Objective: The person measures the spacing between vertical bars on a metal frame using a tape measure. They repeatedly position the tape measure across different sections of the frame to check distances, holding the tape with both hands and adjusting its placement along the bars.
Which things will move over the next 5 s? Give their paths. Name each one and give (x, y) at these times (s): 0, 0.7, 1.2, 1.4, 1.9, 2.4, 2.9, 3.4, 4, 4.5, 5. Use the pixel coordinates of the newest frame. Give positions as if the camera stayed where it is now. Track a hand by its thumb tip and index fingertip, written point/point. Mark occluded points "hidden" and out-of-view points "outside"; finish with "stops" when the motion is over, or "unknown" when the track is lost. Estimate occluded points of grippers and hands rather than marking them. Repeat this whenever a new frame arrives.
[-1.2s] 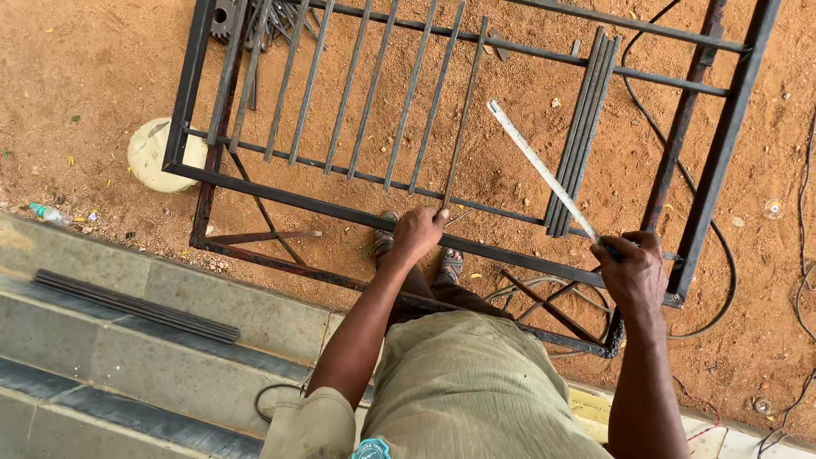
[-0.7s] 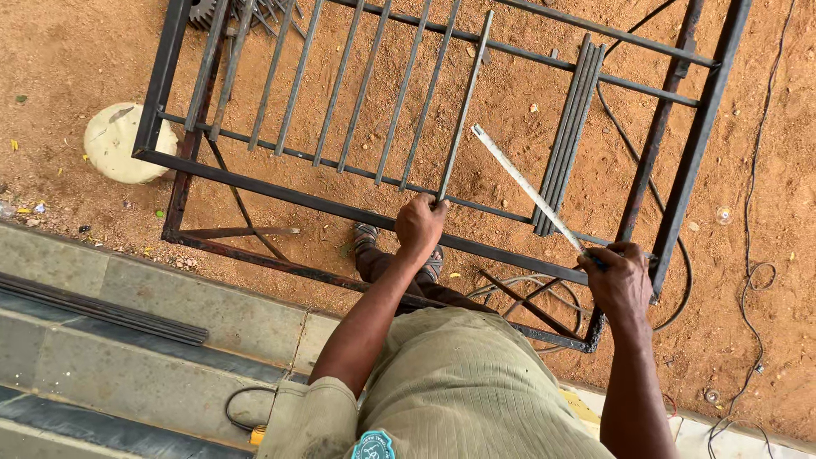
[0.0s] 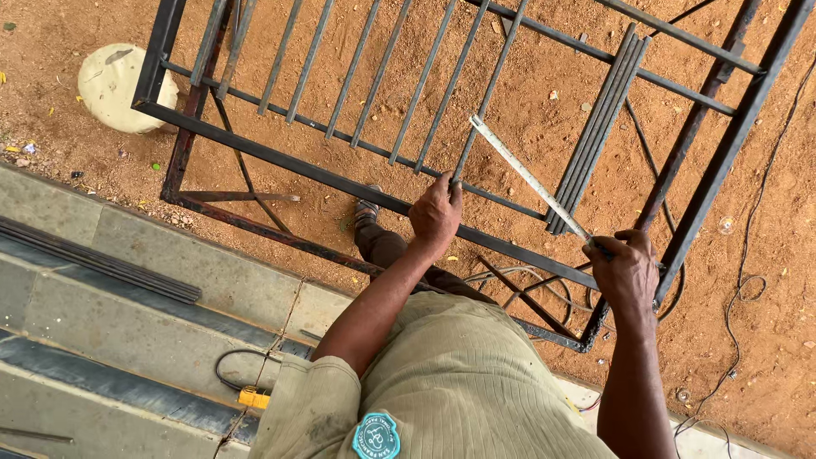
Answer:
tape measure with extended blade: (546, 195) (540, 204) (529, 199) (527, 199) (530, 203) (531, 203) (531, 203) (532, 203) (585, 127) (572, 81) (567, 77)
thin gray metal bar: (491, 88) (500, 100) (501, 103) (499, 100) (502, 108) (503, 112) (501, 112) (504, 108) (511, 68) (497, 75) (492, 71)
left hand: (458, 185)/(451, 174) (471, 190)/(458, 193) (470, 196)/(457, 191) (467, 194)/(457, 196) (470, 198)/(461, 198) (471, 197)/(461, 195) (470, 196)/(461, 196) (470, 195)/(462, 199) (492, 149)/(472, 125) (475, 148)/(464, 160) (471, 148)/(463, 159)
right hand: (585, 251)/(596, 244) (590, 250)/(599, 240) (590, 236)/(597, 227) (587, 234)/(593, 225) (590, 237)/(596, 228) (594, 238)/(600, 229) (594, 237)/(600, 229) (594, 237)/(600, 229) (637, 175)/(648, 164) (633, 112)/(640, 104) (632, 105)/(639, 99)

